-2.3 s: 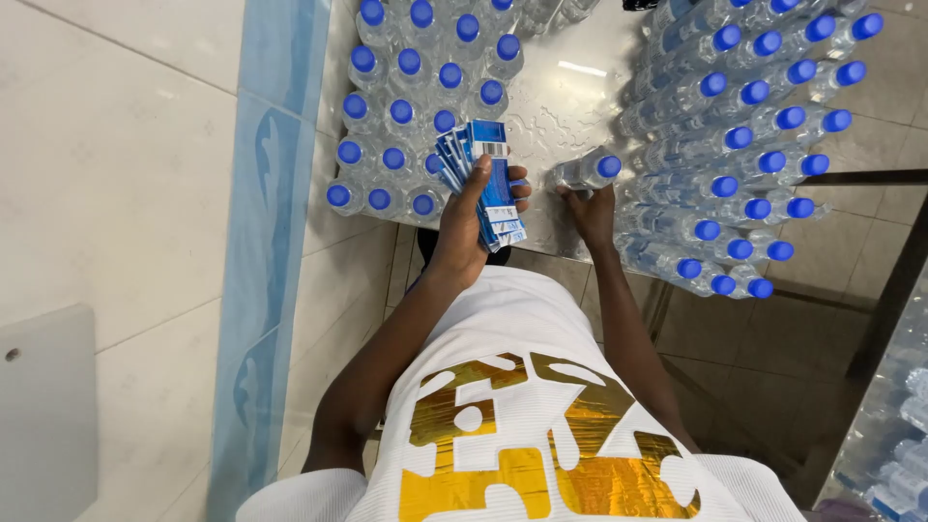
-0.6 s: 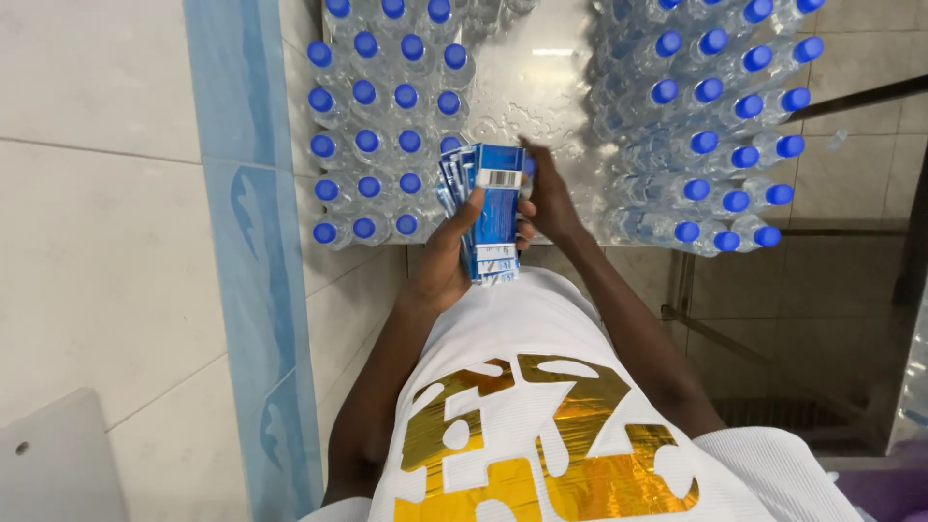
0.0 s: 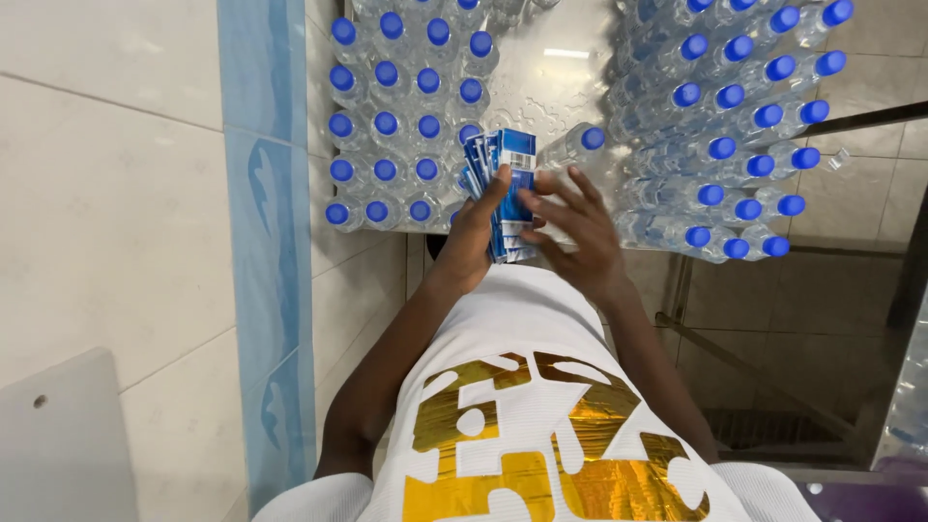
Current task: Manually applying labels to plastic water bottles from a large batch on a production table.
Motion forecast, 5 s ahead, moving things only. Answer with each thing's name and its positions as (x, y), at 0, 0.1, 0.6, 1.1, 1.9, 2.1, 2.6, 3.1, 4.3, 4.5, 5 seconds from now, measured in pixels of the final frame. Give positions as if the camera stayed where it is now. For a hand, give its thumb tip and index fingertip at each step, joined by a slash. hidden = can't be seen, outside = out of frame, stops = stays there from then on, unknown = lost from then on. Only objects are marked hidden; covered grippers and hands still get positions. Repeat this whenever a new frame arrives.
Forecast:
stack of blue and white labels: (503, 188) (499, 186) (500, 199) (467, 176) (469, 159) (471, 163) (471, 165) (454, 167) (459, 177) (460, 182) (457, 196)
blue and white label sleeve: hidden (512, 176) (545, 203) (598, 165) (579, 135) (584, 127) (613, 135) (582, 135) (575, 131) (573, 134) (560, 137)
left hand: (501, 170)/(530, 168) (494, 168)/(518, 170) (503, 181)/(530, 174) (476, 164)/(504, 161) (476, 149)/(505, 150) (479, 151)/(508, 152) (480, 155)/(509, 158) (463, 159)/(494, 160) (469, 167)/(493, 169) (469, 174)/(493, 178) (467, 189)/(489, 190)
right hand: (515, 232)/(525, 197) (519, 221)/(511, 206) (559, 208)/(575, 200) (604, 157)/(622, 154) (578, 115)/(597, 110) (574, 119)/(583, 105) (607, 119)/(622, 119) (567, 114)/(588, 110) (557, 148)/(620, 91) (555, 151)/(613, 94) (544, 150)/(573, 115)

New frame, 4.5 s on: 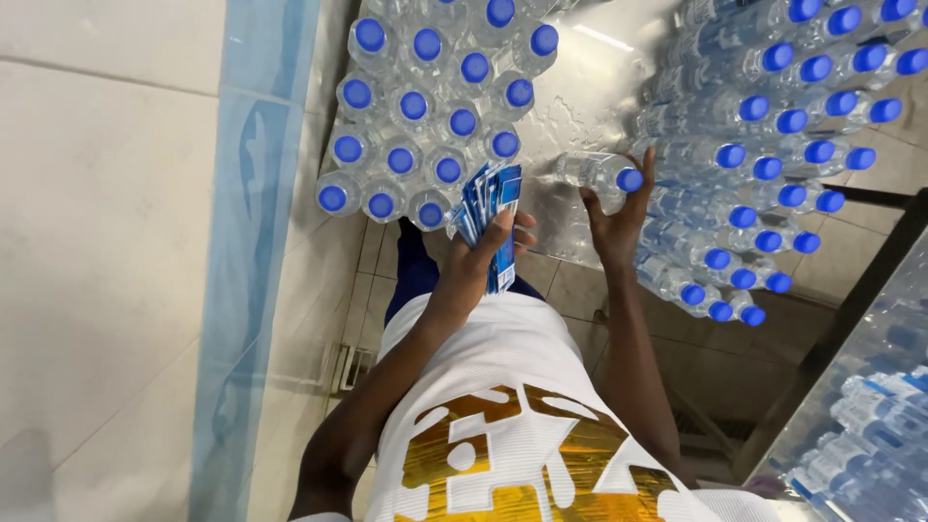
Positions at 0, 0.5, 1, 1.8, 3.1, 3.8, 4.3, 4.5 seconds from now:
stack of blue and white labels: (492, 218) (483, 231) (473, 243) (498, 249) (415, 260) (570, 291) (610, 261) (598, 236)
clear water bottle with blue cap: (597, 173) (599, 171) (601, 172) (609, 181) (676, 198) stops
clear water bottle with blue cap: hidden hidden hidden hidden (472, 233) (571, 227) (609, 175) (617, 176)
blue and white label sleeve: (605, 174) (588, 169) (586, 172) (595, 180) (657, 198) (657, 198) hidden hidden
left hand: (507, 217)/(527, 220) (499, 230)/(517, 230) (488, 244)/(507, 243) (514, 248)/(530, 247) (405, 247)/(444, 236) (565, 258)/(609, 282) (619, 233)/(646, 253) (606, 209)/(635, 218)
right hand: (580, 185)/(659, 148) (567, 177)/(607, 150) (563, 183)/(594, 159) (603, 194)/(647, 161) (509, 220)/(512, 206) (547, 226)/(568, 212) (603, 187)/(607, 160) (605, 196)/(626, 151)

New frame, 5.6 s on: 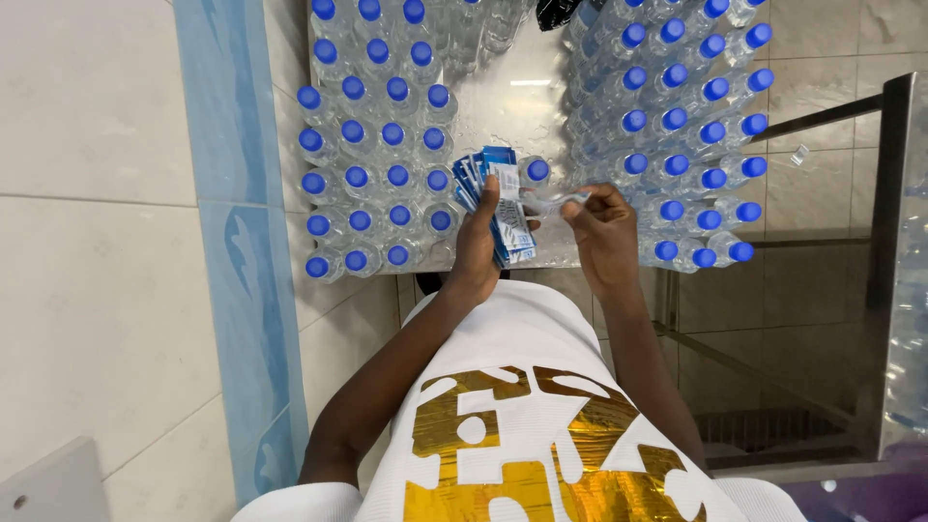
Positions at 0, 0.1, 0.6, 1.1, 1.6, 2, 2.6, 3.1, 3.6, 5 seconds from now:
stack of blue and white labels: (496, 203) (493, 204) (457, 213) (433, 224) (442, 218) (449, 213) (427, 219) (455, 196) (434, 225) (393, 282)
blue and white label sleeve: (555, 202) (557, 202) (554, 173) (535, 159) (527, 170) (526, 169) (536, 180) (535, 185) (536, 181) (511, 174)
left hand: (493, 185)/(520, 183) (487, 184)/(512, 181) (447, 196)/(475, 186) (413, 203)/(447, 191) (421, 198)/(458, 190) (433, 192)/(469, 186) (407, 182)/(448, 183) (441, 174)/(473, 173) (410, 207)/(448, 202) (376, 275)/(410, 267)
right hand: (564, 204)/(580, 190) (580, 197)/(592, 183) (557, 169)/(570, 157) (527, 153)/(533, 144) (517, 172)/(524, 126) (506, 181)/(529, 126) (505, 189)/(551, 139) (507, 195)/(556, 137) (523, 196)/(556, 160) (496, 188)/(523, 165)

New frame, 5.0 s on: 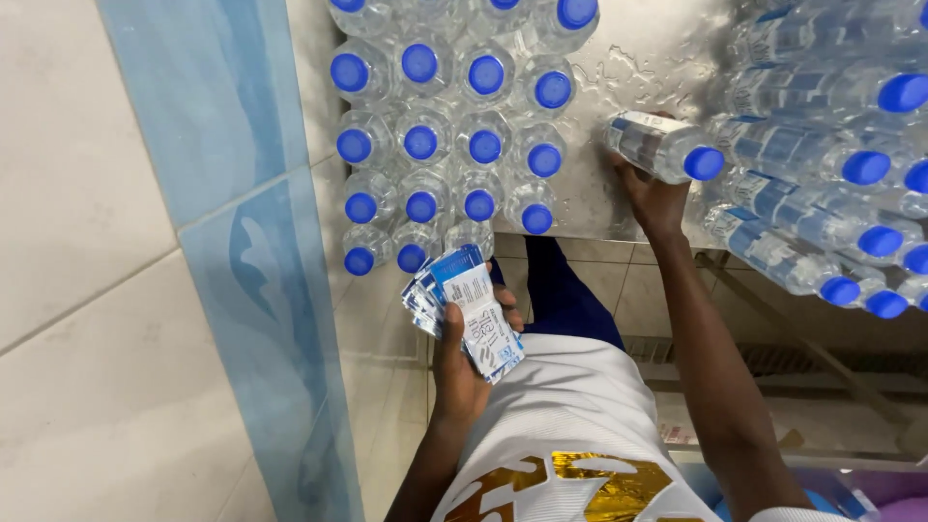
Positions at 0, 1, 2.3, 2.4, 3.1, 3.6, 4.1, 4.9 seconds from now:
stack of blue and white labels: (467, 310) (554, 329) (476, 342) (486, 341) (585, 303) (604, 318) (498, 290) (492, 285)
clear water bottle with blue cap: (660, 146) (695, 198) (743, 203) stops
clear water bottle with blue cap: hidden hidden (549, 209) (582, 198) (670, 262) (670, 262) (670, 262) (658, 224)
blue and white label sleeve: (641, 141) (677, 187) (717, 197) stops
blue and white label sleeve: hidden hidden hidden hidden outside (750, 508) (700, 292) (688, 261)
left hand: (447, 306)/(487, 283) (547, 327)/(570, 294) (451, 326)/(524, 293) (460, 322)/(537, 297) (608, 303)/(626, 302) (642, 311)/(645, 313) (505, 290)/(537, 254) (497, 285)/(531, 251)
right hand: (608, 150)/(655, 119) (688, 219)/(709, 204) (525, 218)/(564, 181) (558, 207)/(608, 174) (617, 324)/(653, 286) (693, 287)/(743, 244) (675, 185)/(692, 179) (622, 206)/(702, 157)

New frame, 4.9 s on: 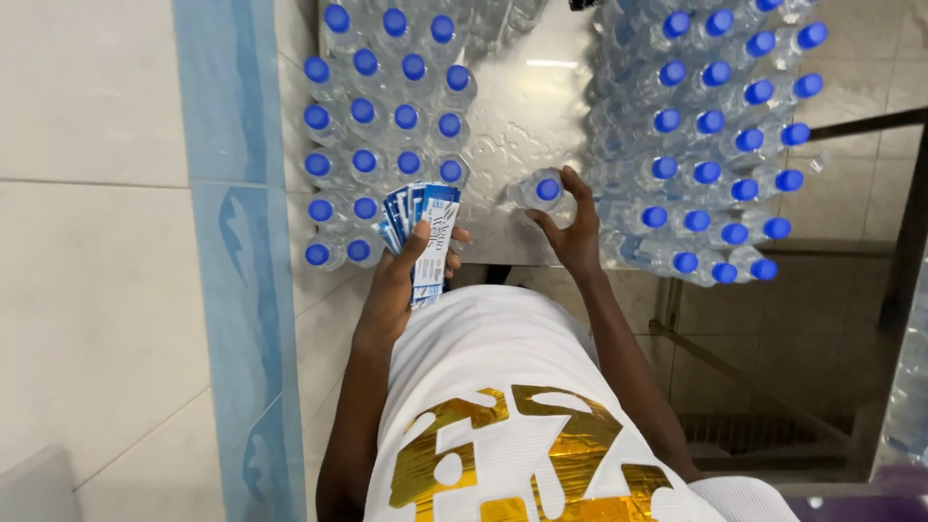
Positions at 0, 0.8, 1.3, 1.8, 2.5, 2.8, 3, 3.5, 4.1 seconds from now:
stack of blue and white labels: (425, 236) (420, 248) (421, 252) (446, 248) (446, 254) (415, 261) (387, 267) (428, 276) (472, 244)
clear water bottle with blue cap: (535, 191) (534, 191) (535, 191) (535, 201) (605, 246) (602, 247) (610, 252) stops
clear water bottle with blue cap: (450, 171) (450, 171) (450, 171) (450, 171) (450, 171) (450, 171) (450, 171) (469, 184) (515, 183)
blue and white label sleeve: (544, 194) (524, 194) (523, 194) (527, 199) (595, 244) (590, 244) (588, 246) (583, 252) (583, 252)
left hand: (424, 224)/(454, 219) (420, 239)/(451, 230) (421, 243)/(452, 234) (452, 239)/(479, 236) (450, 247)/(477, 246) (416, 250)/(446, 244) (384, 256)/(418, 247) (414, 256)/(462, 260) (466, 226)/(507, 239)
right hand: (530, 210)/(572, 166) (521, 213)/(545, 186) (517, 216)/(541, 188) (527, 223)/(537, 178) (610, 267)/(615, 242) (623, 271)/(614, 249) (547, 252)/(550, 218) (463, 203)/(469, 162) (520, 240)/(536, 203)

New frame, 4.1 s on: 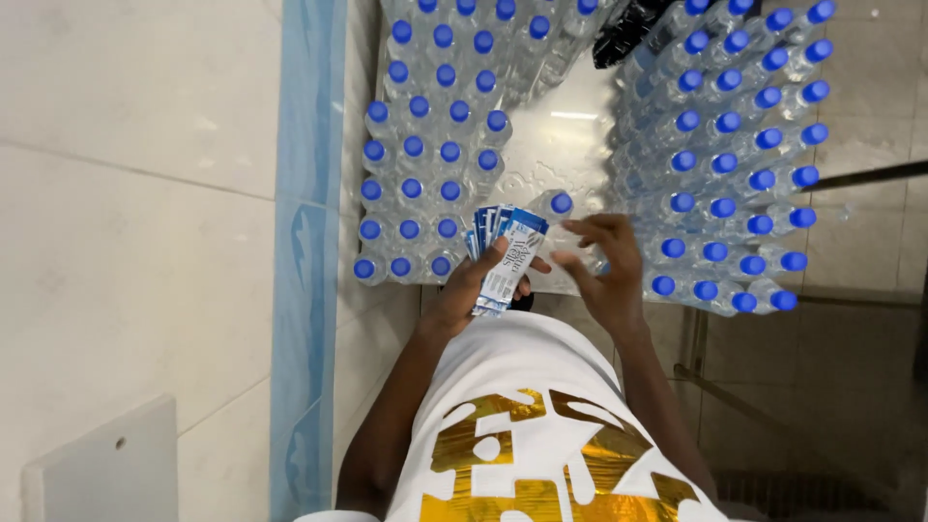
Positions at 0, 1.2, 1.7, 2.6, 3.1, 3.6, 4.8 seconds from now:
stack of blue and white labels: (506, 257) (458, 267) (459, 257) (448, 264) (438, 275) (424, 293) (491, 256)
clear water bottle with blue cap: (548, 209) (548, 209) (543, 206) (551, 208) (562, 154) (617, 36) (619, 66)
blue and white label sleeve: hidden (550, 204) (552, 204) (542, 213) (554, 162) (609, 46) (609, 77)
left hand: (502, 239)/(538, 255) (463, 252)/(487, 260) (466, 247)/(490, 255) (452, 254)/(481, 261) (441, 264)/(472, 268) (423, 282)/(444, 275) (482, 242)/(519, 241)
right hand: (550, 255)/(565, 223) (542, 191)/(552, 181) (534, 218)/(577, 168) (522, 230)/(562, 186) (570, 167)/(582, 124) (644, 43)/outside (524, 274)/(521, 256)

